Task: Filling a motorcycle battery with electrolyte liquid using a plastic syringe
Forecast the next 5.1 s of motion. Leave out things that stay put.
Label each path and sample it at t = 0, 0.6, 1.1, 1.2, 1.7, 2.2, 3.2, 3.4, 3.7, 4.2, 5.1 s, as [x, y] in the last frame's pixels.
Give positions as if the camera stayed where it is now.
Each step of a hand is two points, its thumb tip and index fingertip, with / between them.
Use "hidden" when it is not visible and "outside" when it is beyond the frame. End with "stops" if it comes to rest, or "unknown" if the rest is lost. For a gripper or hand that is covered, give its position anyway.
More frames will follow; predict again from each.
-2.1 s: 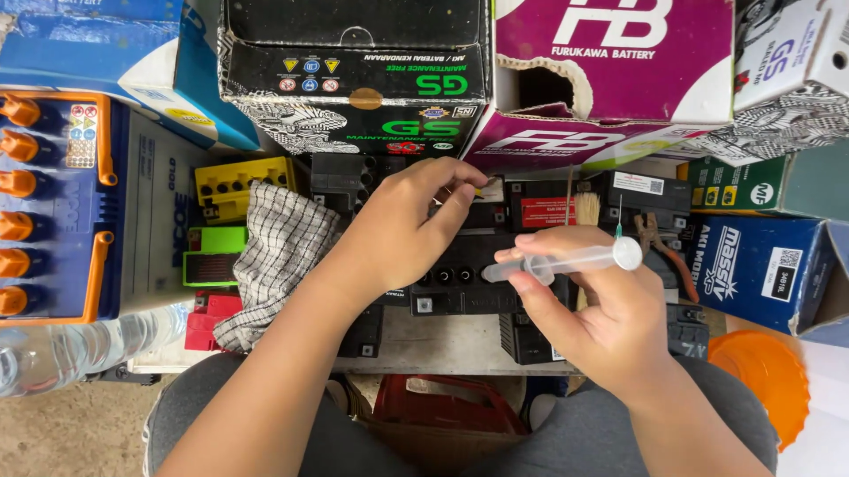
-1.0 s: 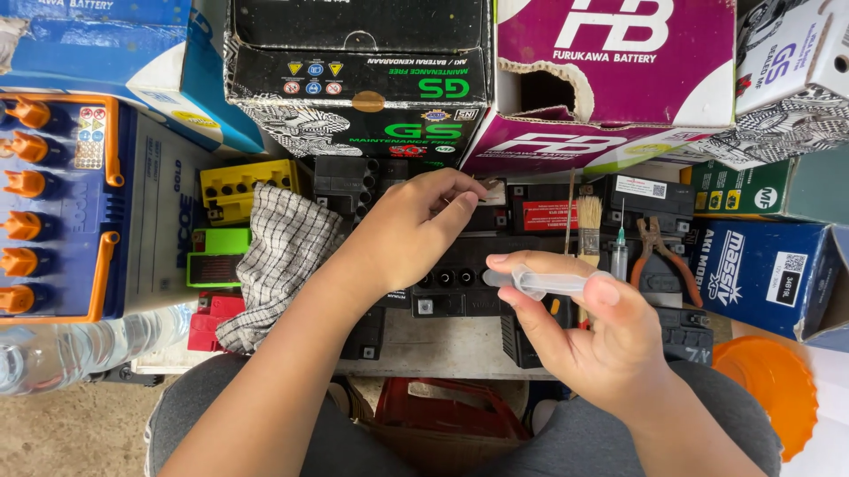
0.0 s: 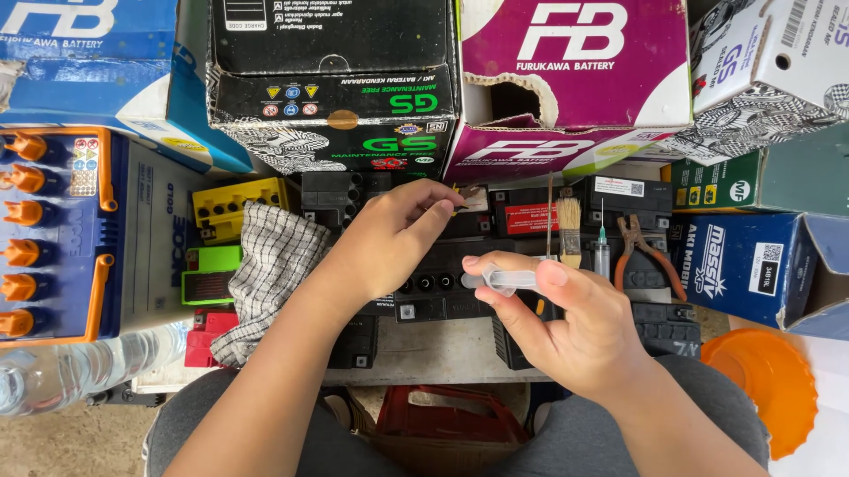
clear plastic syringe without needle: [504, 280] [503, 280] [497, 279] [496, 279] [494, 280] [489, 280] [482, 281] [476, 281] stops
right hand: [492, 300]/[540, 267] [496, 302]/[543, 266] [492, 300]/[534, 261] [494, 299]/[533, 262] [493, 298]/[521, 261] [490, 296]/[514, 261] [491, 291]/[496, 259] [492, 293]/[492, 263] [492, 294]/[489, 263] [489, 293]/[487, 263] [482, 287]/[482, 266]

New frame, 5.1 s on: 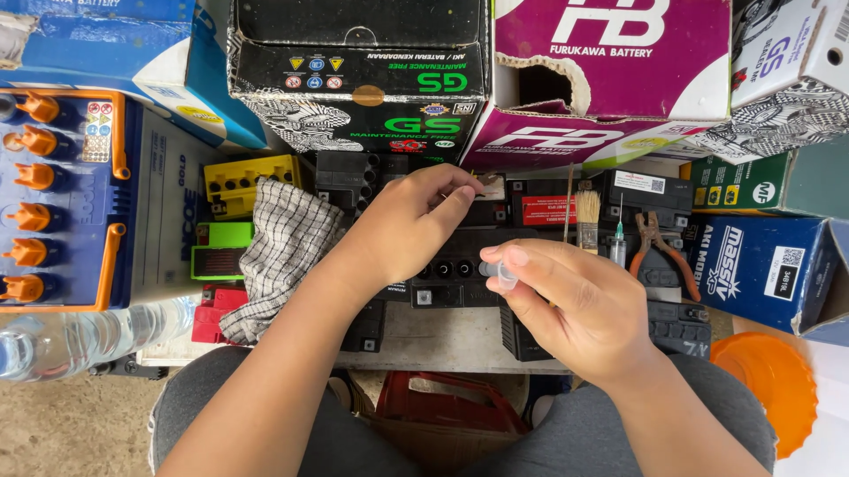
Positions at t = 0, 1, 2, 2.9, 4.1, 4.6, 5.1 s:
clear plastic syringe without needle: [499, 272] [497, 270] [487, 271] [498, 271] [578, 287] outside [832, 453]
left hand: [467, 192]/[481, 198] [465, 191]/[481, 198] [466, 193]/[479, 198] [468, 192]/[482, 198] [465, 192]/[485, 185] outside outside
right hand: [505, 276]/[513, 253] [505, 272]/[514, 254] [495, 273]/[498, 258] [497, 274]/[500, 241] [575, 286]/[620, 230] [836, 437]/outside [789, 458]/[813, 442]

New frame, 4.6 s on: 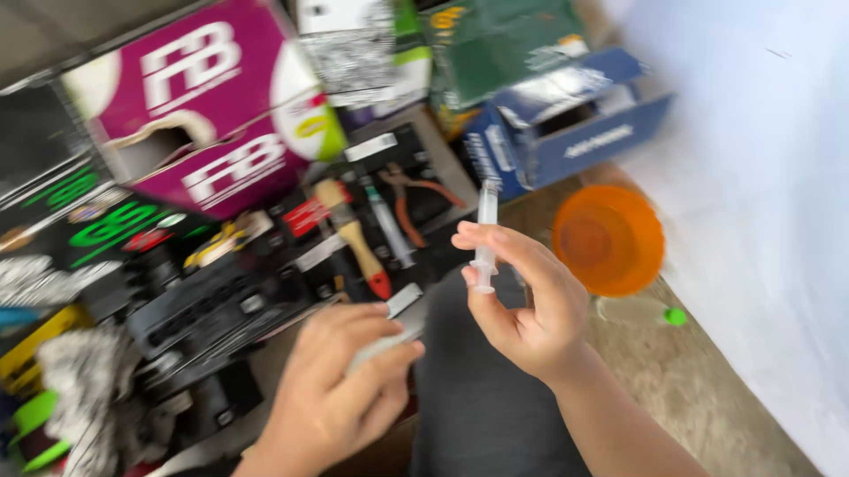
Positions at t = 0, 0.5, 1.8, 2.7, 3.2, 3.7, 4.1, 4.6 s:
clear plastic syringe without needle: [487, 238] [614, 259] [595, 242] [599, 237] [594, 239] stops
left hand: [400, 366]/[415, 348] [574, 304]/[587, 272] [581, 272]/[585, 251] [585, 269]/[590, 249] [583, 264]/[583, 251] [576, 257]/[579, 248] [583, 259]/[580, 246] [587, 265]/[579, 259]
right hand: [473, 268]/[491, 236] [593, 283]/[593, 260] [586, 255]/[588, 244] [591, 251]/[593, 240] [585, 257]/[589, 245] [587, 252]/[588, 242] stops

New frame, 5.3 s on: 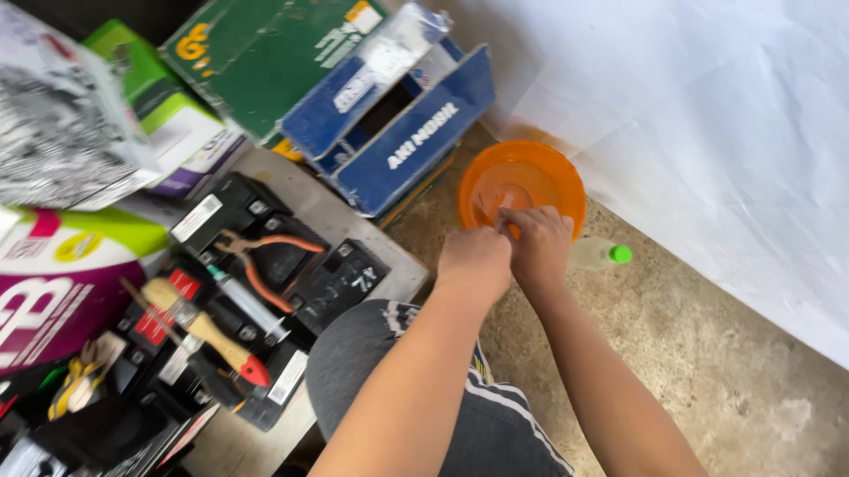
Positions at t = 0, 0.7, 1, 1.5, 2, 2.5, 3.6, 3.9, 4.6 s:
clear plastic syringe without needle: [501, 224] [426, 271] [319, 347] [151, 461] outside outside outside outside outside
left hand: [499, 256]/[495, 261] [376, 358]/[369, 333] [262, 429]/[239, 409] outside outside outside outside/[2, 422] outside/[10, 416] outside/[11, 419]
right hand: [501, 226]/[501, 217] [415, 274]/[409, 257] [314, 355]/[300, 340] outside/[126, 454] outside outside outside outside outside

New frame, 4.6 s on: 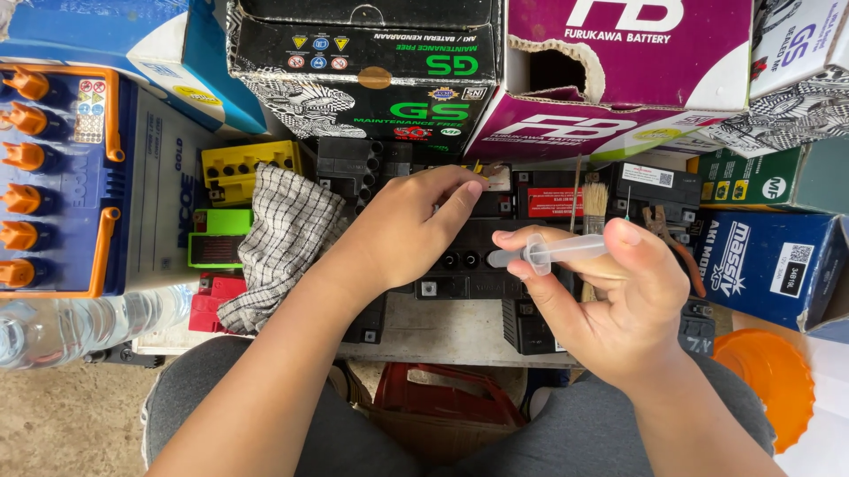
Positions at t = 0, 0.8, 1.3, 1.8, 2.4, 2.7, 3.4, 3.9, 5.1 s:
clear plastic syringe without needle: [548, 250] [540, 254] [539, 254] [536, 253] [535, 253] [535, 252] [535, 248] [530, 253] [516, 258]
right hand: [530, 268]/[616, 237] [527, 273]/[589, 229] [526, 273]/[587, 226] [521, 269]/[568, 221] [521, 267]/[573, 227] [525, 266]/[577, 223] [517, 262]/[585, 208] [516, 263]/[555, 222] [510, 257]/[525, 237]

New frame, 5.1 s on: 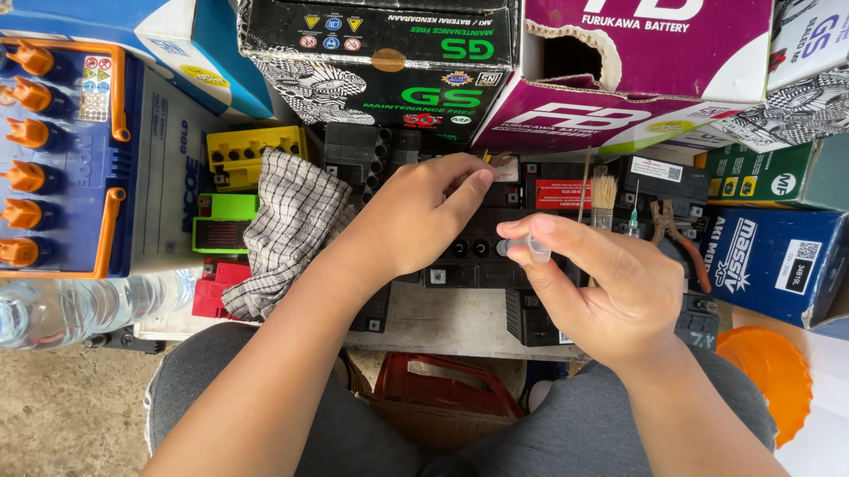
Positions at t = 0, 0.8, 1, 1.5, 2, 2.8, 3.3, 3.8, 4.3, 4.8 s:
clear plastic syringe without needle: [531, 246] [529, 248] [529, 251] [579, 236] [538, 245] [522, 247] [533, 246] [537, 239] stops
left hand: [485, 175]/[495, 182] [485, 176]/[493, 182] [486, 174]/[492, 184] [486, 175]/[493, 183] [487, 176]/[488, 188] [497, 268]/[536, 218] [531, 263]/[516, 262] [527, 264]/[517, 258] [531, 266]/[553, 240] [532, 264]/[554, 233]
right hand: [523, 246]/[542, 224] [519, 248]/[540, 220] [520, 251]/[544, 226] [563, 242]/[621, 199] [532, 251]/[559, 211] [550, 243]/[536, 222] [542, 251]/[558, 216] [549, 233]/[617, 178] [589, 233]/[664, 143] [586, 221]/[632, 157]

